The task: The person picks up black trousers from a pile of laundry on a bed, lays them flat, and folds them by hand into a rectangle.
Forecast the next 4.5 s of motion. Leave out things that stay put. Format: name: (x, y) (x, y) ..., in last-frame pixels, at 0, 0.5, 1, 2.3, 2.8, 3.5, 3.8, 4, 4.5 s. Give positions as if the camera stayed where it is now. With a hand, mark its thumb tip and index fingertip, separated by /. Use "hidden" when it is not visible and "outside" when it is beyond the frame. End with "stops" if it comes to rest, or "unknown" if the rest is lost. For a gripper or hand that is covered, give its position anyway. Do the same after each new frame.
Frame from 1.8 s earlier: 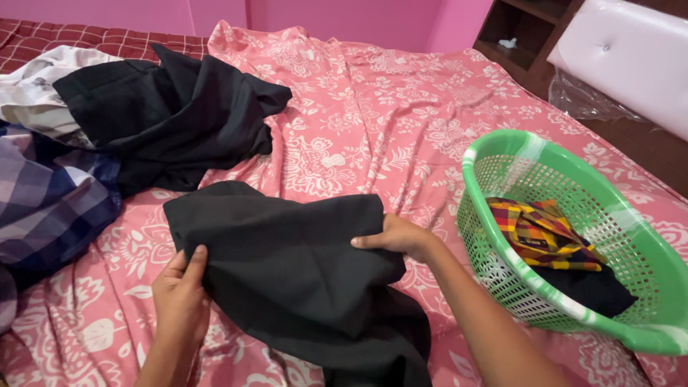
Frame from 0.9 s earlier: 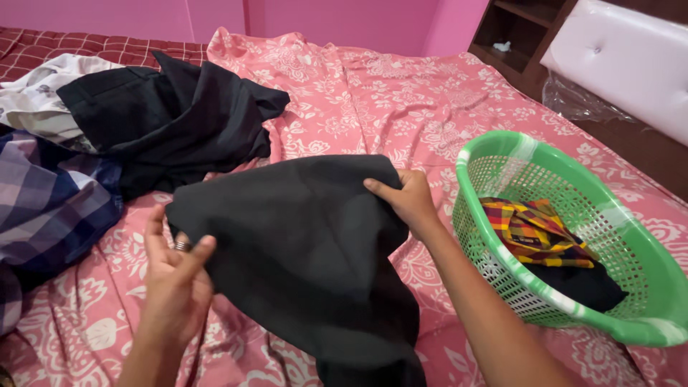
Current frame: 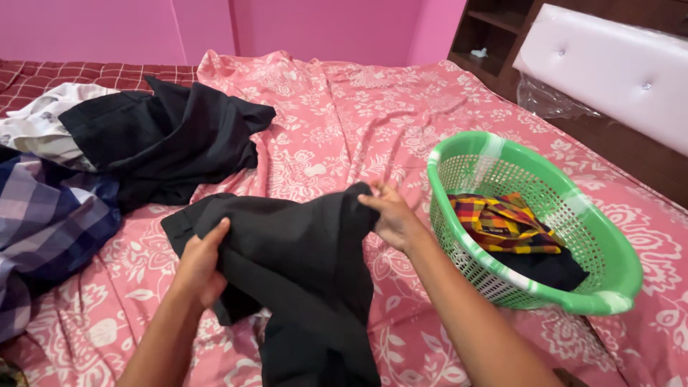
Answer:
black trousers: (299, 274) (295, 231) (295, 259) (291, 253) (309, 268) (287, 263) (290, 270) (299, 267) (295, 278)
left hand: (225, 221)/(234, 219) (217, 153)/(222, 148) (240, 199)/(246, 193) (220, 173)/(219, 159) (222, 182)/(223, 169) (215, 200)/(241, 196) (261, 206)/(282, 209) (283, 208)/(304, 213) (244, 219)/(267, 224)
right hand: (359, 200)/(362, 189) (391, 113)/(399, 110) (367, 194)/(372, 181) (356, 190)/(352, 191) (375, 185)/(346, 205) (343, 209)/(332, 204) (334, 201)/(327, 191) (342, 188)/(336, 175) (334, 217)/(322, 215)

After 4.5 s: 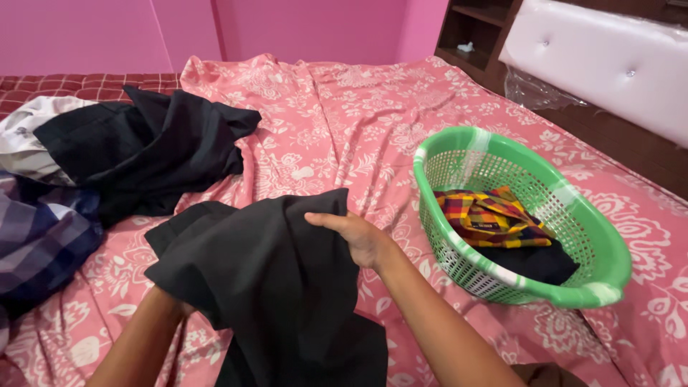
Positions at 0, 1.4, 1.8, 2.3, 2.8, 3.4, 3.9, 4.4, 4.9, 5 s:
black trousers: (274, 285) (296, 275) (297, 280) (298, 278) (298, 281) (293, 256) (305, 244) (314, 244) (316, 268) (318, 270)
left hand: (219, 228)/(246, 231) (222, 207)/(201, 203) (227, 224)/(220, 230) (223, 206)/(227, 209) (241, 235)/(246, 248) (222, 161)/(225, 187) (254, 177)/(259, 189) (221, 213)/(229, 209) (218, 234)/(242, 263) (248, 244)/(249, 255)
right hand: (310, 221)/(298, 220) (359, 172)/(344, 180) (361, 186)/(349, 194) (372, 189)/(362, 197) (358, 207)/(348, 210) (368, 177)/(354, 184) (360, 172)/(349, 164) (372, 156)/(367, 161) (392, 185)/(389, 184) (391, 189)/(386, 190)

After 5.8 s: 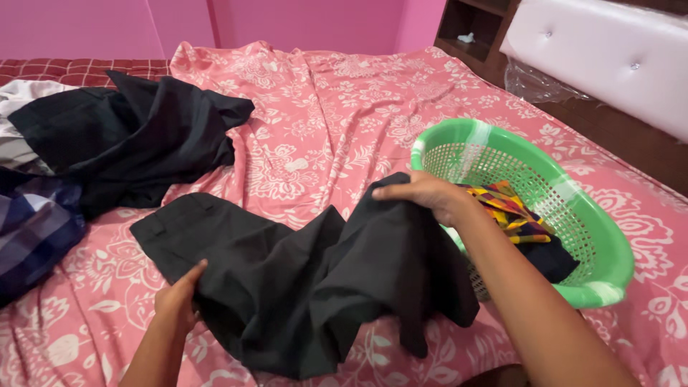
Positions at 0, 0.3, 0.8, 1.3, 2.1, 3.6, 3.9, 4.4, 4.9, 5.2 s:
black trousers: (306, 279) (298, 282) (265, 245) (273, 247) (270, 243) (283, 241) (280, 247) (276, 247) (281, 248) (272, 243)
left hand: (204, 262)/(198, 278) (196, 270)/(198, 263) (230, 291)/(223, 283) (179, 291)/(173, 298) (188, 328)/(192, 316) (142, 335)/(150, 329) (141, 335)/(153, 328) (110, 344)/(134, 335) (138, 348)/(153, 344) (144, 332)/(165, 334)
right hand: (382, 190)/(383, 195) (386, 224)/(375, 221) (339, 124)/(329, 94) (341, 245)/(350, 253) (374, 145)/(370, 150) (260, 299)/(266, 269) (258, 296)/(254, 258) (172, 361)/(163, 306) (179, 363)/(156, 312) (188, 334)/(176, 303)

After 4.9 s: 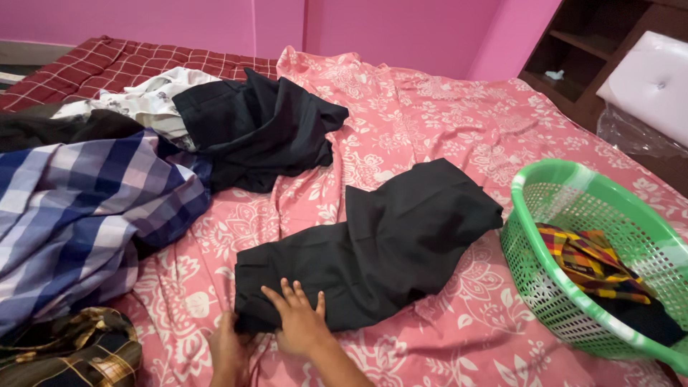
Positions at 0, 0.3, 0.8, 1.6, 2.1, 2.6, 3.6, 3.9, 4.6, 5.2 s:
black trousers: (365, 249) (363, 244) (381, 262) (392, 279) (402, 283) (394, 274) (404, 261) (391, 208) (375, 238) (377, 253)
left hand: (236, 313)/(247, 312) (244, 300)/(258, 306) (258, 287)/(273, 297) (336, 317)/(332, 329) (355, 340)/(369, 321) (296, 276)/(314, 288) (402, 236)/(391, 246) (399, 114)/(394, 112) (316, 229)/(302, 237) (331, 277)/(328, 283)
right hand: (280, 335)/(265, 286) (288, 311)/(279, 281) (376, 337)/(364, 325) (430, 269)/(458, 275) (454, 252)/(425, 265) (440, 282)/(453, 295) (436, 234)/(429, 238) (453, 116)/(463, 108) (416, 246)/(412, 261) (409, 268)/(403, 274)

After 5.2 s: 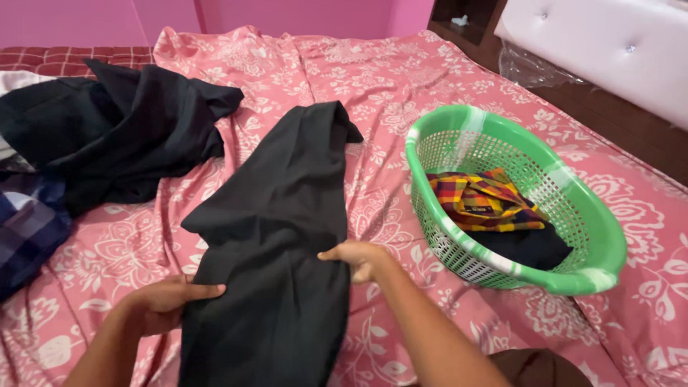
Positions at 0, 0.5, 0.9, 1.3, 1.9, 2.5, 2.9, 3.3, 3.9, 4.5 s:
black trousers: (279, 247) (296, 260) (295, 240) (291, 232) (290, 224) (298, 242) (294, 254) (299, 263) (293, 263) (298, 258)
left hand: (222, 288)/(229, 292) (238, 275)/(232, 298) (213, 216)/(196, 210) (235, 208)/(224, 217) (237, 146)/(217, 134) (238, 259)/(201, 268) (241, 264)/(252, 286) (251, 292)/(271, 303) (262, 321)/(265, 334) (253, 315)/(238, 321)
right hand: (319, 255)/(317, 261) (345, 248)/(352, 260) (341, 212)/(349, 207) (331, 187)/(339, 191) (322, 134)/(349, 121) (328, 234)/(339, 222) (344, 249)/(366, 261) (352, 271)/(339, 284) (341, 332)/(357, 333) (361, 298)/(383, 287)

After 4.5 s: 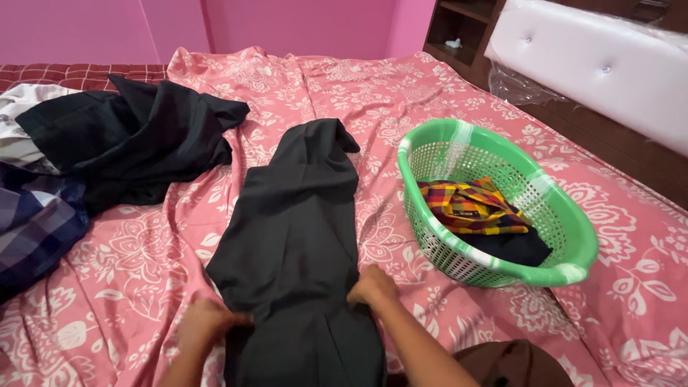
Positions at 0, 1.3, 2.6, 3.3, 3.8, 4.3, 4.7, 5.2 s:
black trousers: (292, 258) (285, 228) (285, 228) (283, 242) (280, 239) (283, 230) stops
left hand: (250, 313)/(236, 318) (296, 278)/(275, 243) (279, 257)/(260, 231) stops
right hand: (352, 297)/(373, 287) (299, 262)/(316, 232) (291, 233)/(304, 215) (283, 180)/(280, 161) (278, 153)/(281, 149) (250, 212)/(252, 192) (294, 203)/(304, 182) (247, 221)/(243, 198)

